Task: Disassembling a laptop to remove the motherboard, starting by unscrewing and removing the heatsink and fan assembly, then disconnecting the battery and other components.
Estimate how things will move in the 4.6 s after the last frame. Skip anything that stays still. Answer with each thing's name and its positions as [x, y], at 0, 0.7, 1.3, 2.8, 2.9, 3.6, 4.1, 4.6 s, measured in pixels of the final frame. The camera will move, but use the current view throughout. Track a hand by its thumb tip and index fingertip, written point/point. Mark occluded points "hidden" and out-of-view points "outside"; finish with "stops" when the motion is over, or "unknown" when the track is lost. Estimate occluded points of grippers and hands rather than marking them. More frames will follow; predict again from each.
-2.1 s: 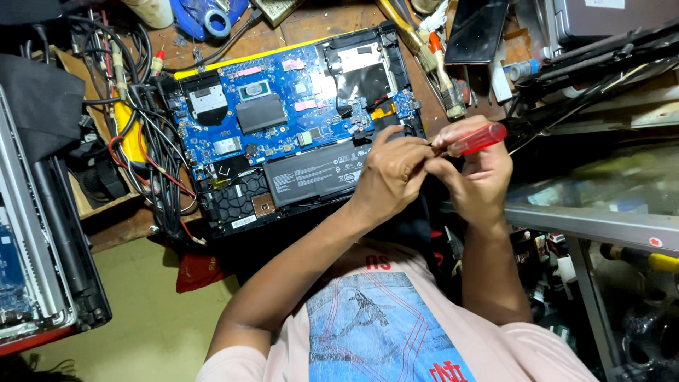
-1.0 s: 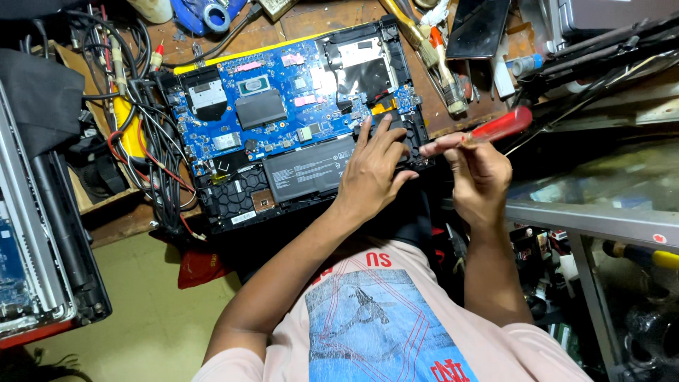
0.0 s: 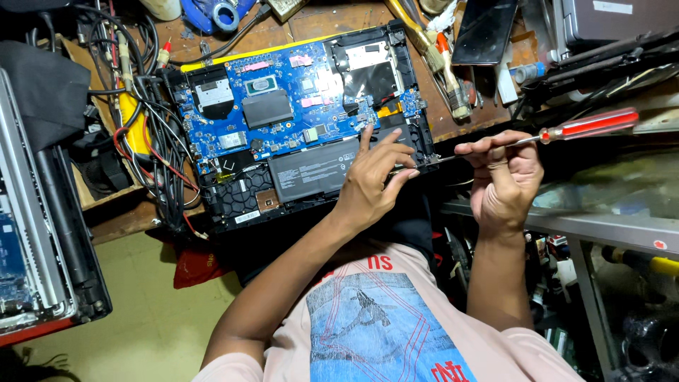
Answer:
red-handled screwdriver: [552, 135] [532, 138] [512, 121] [472, 85] [469, 80] [471, 78] [479, 91] [533, 85]
left hand: [419, 173]/[412, 168] [417, 159]/[416, 156] [402, 168]/[389, 138] [417, 119]/[436, 112] [422, 115]/[429, 110] [411, 121]/[413, 111] [389, 132]/[399, 120] [403, 138]/[401, 132]
right hand: [498, 144]/[499, 144] [479, 143]/[480, 141] [461, 116]/[460, 121] [516, 73]/[458, 81] [455, 100]/[438, 79] [434, 103]/[428, 92] [429, 109]/[426, 108] [476, 104]/[474, 102]

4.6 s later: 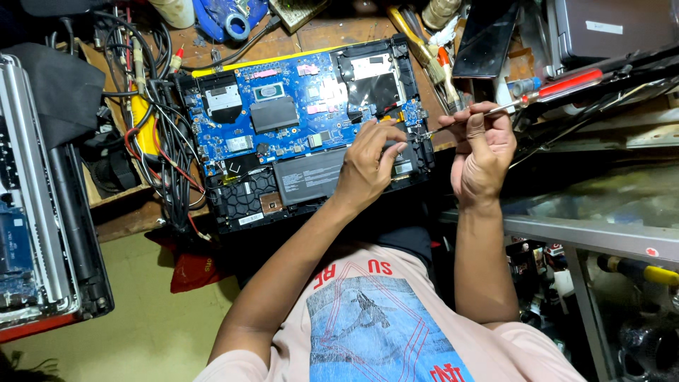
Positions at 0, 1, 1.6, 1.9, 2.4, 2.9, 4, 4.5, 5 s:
red-handled screwdriver: [533, 97] [524, 105] [405, 93] [401, 97] [412, 94] [418, 94] [385, 90] [484, 83] outside
flat black laptop battery: [338, 173] [338, 173] [338, 173] [338, 173] [338, 173] [339, 173] [329, 176] [325, 112] [350, 28]
left hand: [407, 144]/[405, 139] [399, 141]/[403, 137] [372, 141]/[368, 129] [368, 134]/[365, 133] [350, 132]/[356, 131] [271, 151]/[276, 143] [286, 184]/[277, 183] [248, 139]/[256, 141] [298, 102]/[305, 92]
right hand: [478, 113]/[476, 112] [471, 117]/[470, 115] [412, 132]/[401, 128] [404, 138]/[399, 130] [413, 134]/[404, 129] [418, 132]/[409, 126] [378, 141]/[380, 135] [424, 112]/[438, 121] [371, 61]/[384, 63]

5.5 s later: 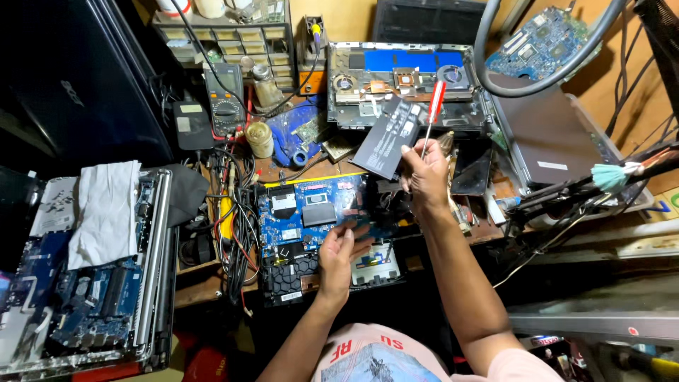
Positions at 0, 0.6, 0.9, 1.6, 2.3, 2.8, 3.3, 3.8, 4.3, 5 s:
red-handled screwdriver: [432, 117] [462, 87] [455, 86] [462, 191] [454, 191] [453, 192] [457, 191] [462, 192] stops
flat black laptop battery: [389, 136] [430, 98] [431, 100] hidden hidden hidden hidden hidden hidden hidden
left hand: [352, 233]/[354, 223] [342, 237]/[346, 230] [339, 239]/[344, 231] [324, 245]/[330, 245] [334, 248]/[336, 245] [334, 248]/[337, 247] [334, 248]/[336, 247] [347, 248]/[349, 243] [418, 222]/[416, 216] [420, 221]/[417, 215]
right hand: [404, 146]/[416, 145] [435, 101]/[443, 103] [428, 112]/[442, 116] [458, 214]/[447, 215] [448, 216]/[437, 218] [446, 216]/[437, 218] [448, 217]/[439, 218] [451, 217]/[442, 218] stops

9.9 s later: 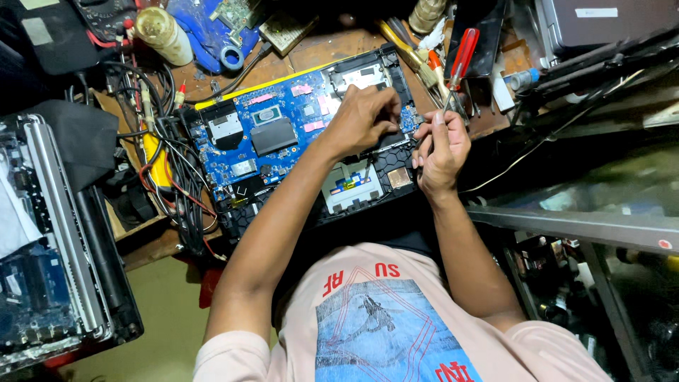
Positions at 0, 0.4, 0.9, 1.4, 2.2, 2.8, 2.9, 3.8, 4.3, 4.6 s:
red-handled screwdriver: [455, 82] [456, 82] [455, 84] [427, 87] [403, 111] [385, 99] [375, 101] [349, 103] [336, 106] [328, 106]
left hand: [398, 127]/[397, 118] [399, 124]/[398, 112] [390, 129]/[389, 116] [239, 163]/[242, 153] [222, 186]/[222, 181] [216, 190]/[216, 187] [212, 191]/[214, 185] [336, 126]/[342, 128] [342, 130]/[346, 125] [338, 130]/[341, 127]
right hand: [442, 115]/[429, 116] [442, 114]/[429, 115] [442, 114]/[430, 115] [420, 119]/[412, 122] [364, 129]/[369, 124] [349, 114]/[354, 116] [342, 119]/[345, 120] [378, 89]/[349, 109] [370, 72]/[331, 107] [347, 97]/[318, 92]

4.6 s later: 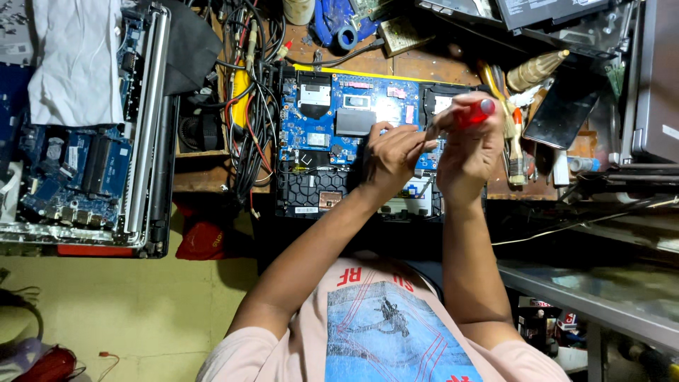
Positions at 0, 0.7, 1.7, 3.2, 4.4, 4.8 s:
red-handled screwdriver: [464, 117] [473, 110] [554, 141] [385, 187] [382, 199] [382, 199]
left hand: [431, 142]/[433, 140] [437, 149]/[423, 125] [435, 156]/[434, 147] [329, 158]/[336, 151] [346, 165]/[347, 163] [343, 165]/[345, 161]
right hand: [488, 116]/[460, 101] [440, 125]/[435, 124] [504, 142]/[503, 136] [418, 192]/[413, 190] [432, 169]/[440, 128] [436, 168]/[441, 130]

